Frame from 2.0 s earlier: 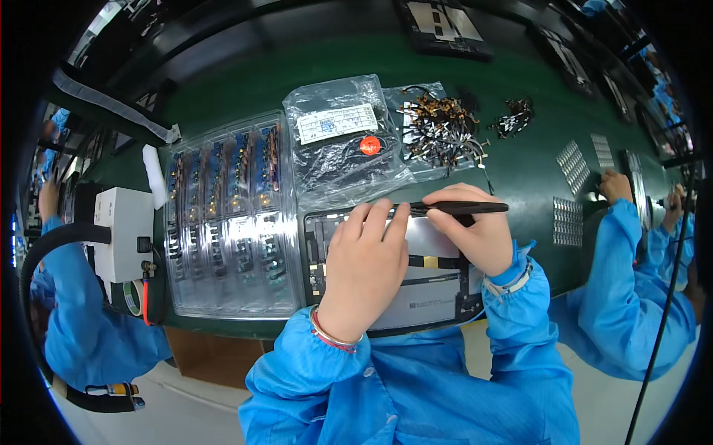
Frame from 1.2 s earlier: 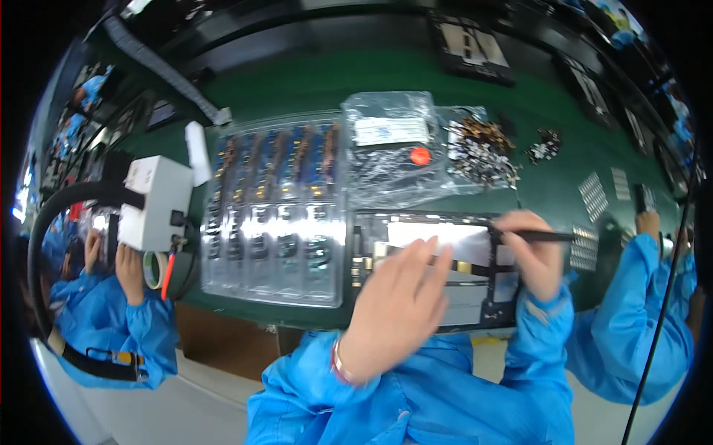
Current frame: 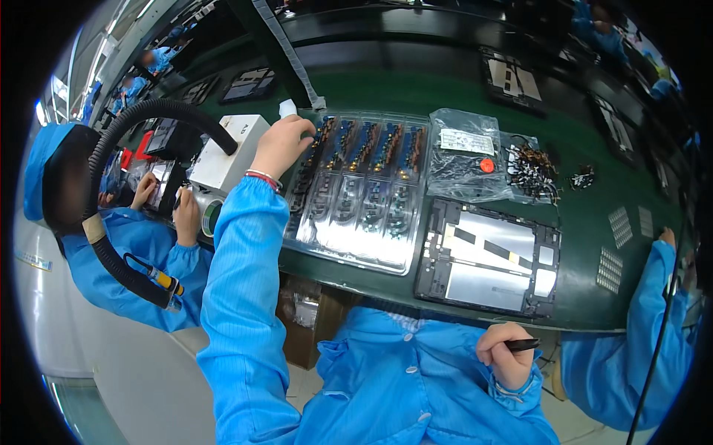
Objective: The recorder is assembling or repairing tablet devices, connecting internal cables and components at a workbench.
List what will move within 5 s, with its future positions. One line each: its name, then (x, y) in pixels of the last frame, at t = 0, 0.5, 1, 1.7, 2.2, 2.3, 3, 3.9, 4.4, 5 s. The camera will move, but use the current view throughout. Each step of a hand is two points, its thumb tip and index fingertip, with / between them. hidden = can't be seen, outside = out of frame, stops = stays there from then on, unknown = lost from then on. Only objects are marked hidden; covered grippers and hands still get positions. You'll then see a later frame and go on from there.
black tweezers: (517, 345) (515, 344) (512, 333) (469, 246) (451, 295) (447, 299) (444, 306) (411, 332) (417, 328) (444, 349)
thin black flex cable: hidden hidden hidden (439, 227) (435, 253) (435, 256) (427, 260) (374, 301) (382, 300) (402, 323)
left hand: (307, 139)/(307, 132) (310, 140)/(313, 131) (305, 138)/(308, 134) (415, 289)/(426, 270) (418, 286)/(419, 261) (413, 290)/(417, 266) (404, 293)/(411, 272) (349, 309)/(331, 272) (358, 306)/(352, 291) (393, 330)/(389, 323)
right hand: (490, 345)/(480, 347) (489, 342)/(478, 346) (487, 335)/(477, 338) (443, 243)/(429, 239) (429, 283)/(428, 274) (427, 288)/(426, 279) (422, 294)/(418, 279) (386, 331)/(373, 317) (395, 328)/(381, 315) (401, 334)/(407, 326)

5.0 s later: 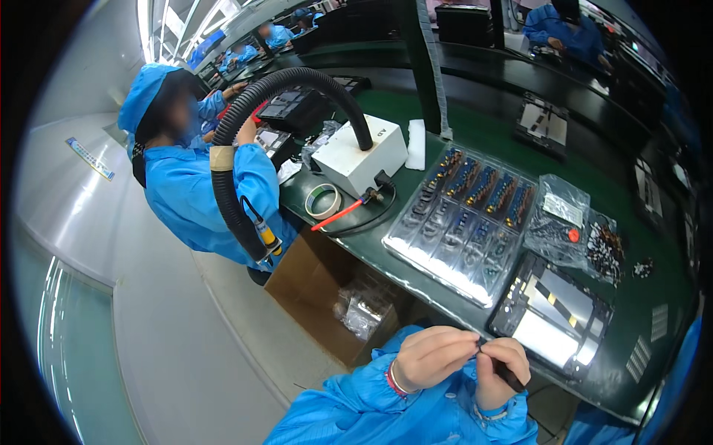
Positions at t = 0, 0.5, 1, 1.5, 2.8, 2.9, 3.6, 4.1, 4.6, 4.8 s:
black tweezers: (505, 374) (469, 405) (492, 400) (565, 398) (605, 330) (610, 330) (616, 329) (603, 332) (621, 324) (591, 313)
thin black flex cable: (480, 343) (446, 372) (451, 379) (533, 367) (599, 301) (600, 302) (602, 302) (601, 302) (601, 302) hidden
left hand: (469, 347)/(472, 338) (435, 359)/(441, 358) (390, 225)/(391, 219) (412, 237)/(422, 228) (550, 297)/(592, 280) (547, 297)/(587, 278) (541, 300)/(569, 290) (548, 296)/(554, 296) (558, 335)/(562, 333) (522, 392)/(533, 395)
right hand: (473, 352)/(483, 346) (445, 378)/(450, 373) (459, 380)/(465, 377) (540, 372)/(545, 367) (606, 330)/(614, 311) (606, 327)/(614, 312) (606, 322)/(611, 314) (601, 326)/(610, 311) (617, 311)/(626, 291) (597, 311)/(596, 286)

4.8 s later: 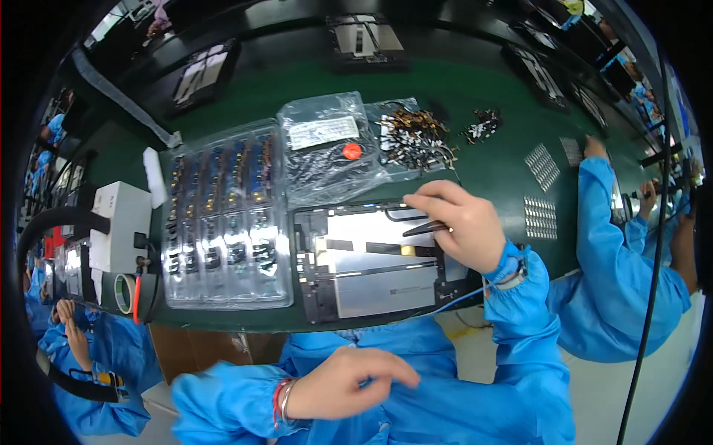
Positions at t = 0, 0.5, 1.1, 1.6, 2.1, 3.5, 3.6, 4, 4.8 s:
black tweezers: (427, 228) (396, 238) hidden hidden (415, 221) (511, 80) (492, 68) (454, 73) (539, 244)
open-backed tablet: (384, 259) (375, 269) (486, 293) (434, 309) (386, 262) (415, 48) (406, 48) (390, 72) (349, 53)
open-backed tablet: (365, 39) (365, 39) (365, 39) (365, 39) (365, 39) (365, 39) (365, 39) (280, 54) (426, 261)
black foam pad: hidden hidden (314, 270) (314, 270) (314, 270) (411, 76) (402, 67) (389, 87) hidden
black foam pad: hidden hidden hidden hidden hidden hidden hidden (284, 90) (345, 183)
left hand: (388, 380)/(407, 372) (361, 322)/(379, 311) (453, 366)/(478, 344) (421, 376)/(459, 366) (420, 316)/(421, 294) (240, 86)/(259, 83) (256, 70)/(269, 79) (254, 69)/(259, 75) (338, 380)/(354, 359)
right hand: (435, 219)/(412, 195) (404, 236)/(387, 219) (513, 240)/(519, 202) (545, 226)/(563, 183) (430, 222)/(403, 190) (494, 74)/(495, 69) (467, 57)/(473, 58) (433, 74)/(441, 78) (516, 253)/(499, 237)

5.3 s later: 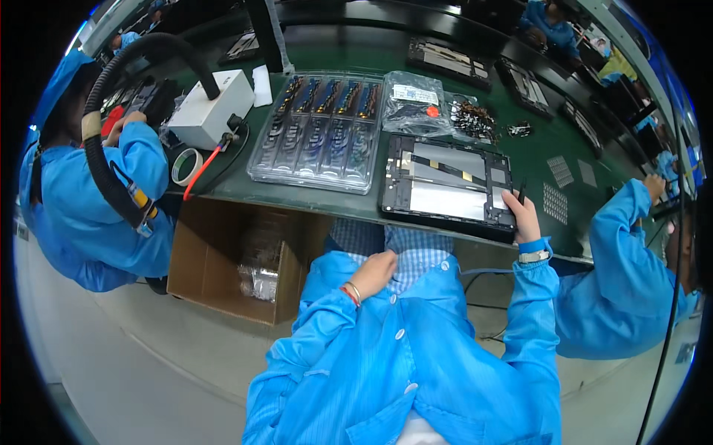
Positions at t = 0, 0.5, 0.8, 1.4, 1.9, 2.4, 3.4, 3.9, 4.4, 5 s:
black tweezers: (521, 196) (556, 212) (485, 154) (433, 130) (440, 130) (295, 221) (494, 136) (480, 157) (485, 160) (530, 164)
left hand: (393, 267)/(392, 262) (348, 360)/(360, 350) (405, 256)/(417, 237) (427, 206)/(430, 179) (426, 206)/(432, 180) (260, 230)/(269, 216) (442, 170)/(444, 154) (440, 163)/(444, 147) (442, 169)/(444, 152) (393, 200)/(408, 167)
right hand: (504, 192)/(497, 190) (542, 197)/(537, 187) (465, 151)/(461, 138) (417, 133)/(415, 126) (427, 135)/(424, 128) (290, 224)/(274, 222) (478, 139)/(473, 133) (466, 158)/(463, 150) (468, 162)/(465, 150) (515, 166)/(515, 168)

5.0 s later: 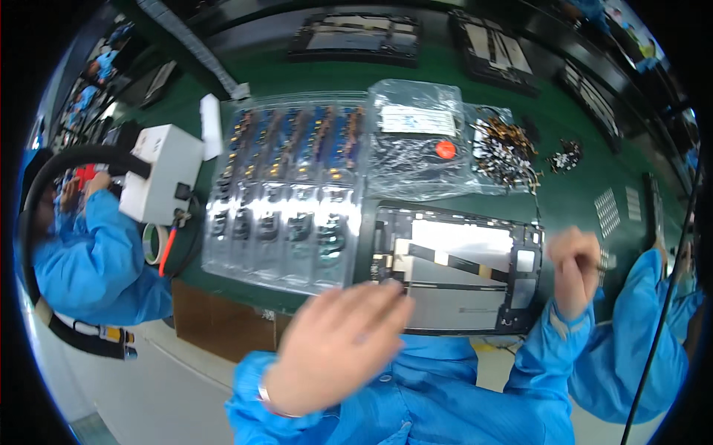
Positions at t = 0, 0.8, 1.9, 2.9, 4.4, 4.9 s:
black tweezers: (582, 263) (526, 415) (417, 374) (389, 361) (441, 365) (556, 374)
thin black flex cable: hidden hidden (400, 314) (339, 325) (370, 345) (493, 351)
left hand: (378, 331)/(398, 292) (222, 146)/(224, 137) (368, 354)/(376, 341) (280, 337)/(260, 315) (279, 192)/(276, 184) (279, 157)/(294, 145)
right hand: (560, 262)/(559, 262) (500, 395)/(493, 383) (386, 350)/(384, 333) (364, 368)/(344, 351) (384, 350)/(380, 345) (511, 342)/(515, 341)

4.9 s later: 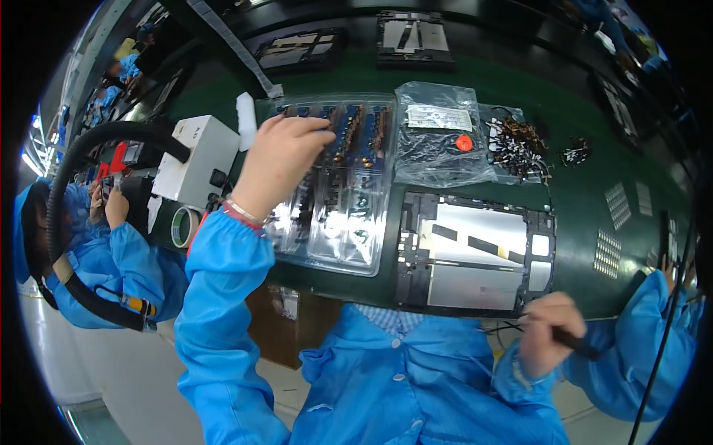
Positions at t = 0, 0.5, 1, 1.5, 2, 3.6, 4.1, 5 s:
black tweezers: (570, 342) (489, 246) (484, 253) (539, 187) (566, 229) (501, 247) (500, 242) (498, 234)
open-backed tablet: (476, 256) (476, 256) (476, 256) (476, 256) (476, 256) (467, 274) (539, 304) (468, 246)
thin black flex cable: (510, 322) (483, 206) (501, 208) (516, 211) (526, 215) hidden hidden hidden
left hand: (317, 148)/(330, 138) (460, 208)/(489, 174) (460, 225)/(497, 185) (454, 231)/(497, 199) (455, 231)/(484, 213) (477, 321)/(482, 303) (505, 358)/(554, 341) (466, 332)/(471, 319)
right hand: (526, 312)/(530, 310) (501, 226)/(496, 208) (499, 232)/(494, 215) (533, 200)/(535, 191) (544, 225)/(548, 213) (511, 255)/(498, 228) (618, 300)/(641, 263) (520, 233)/(506, 199)

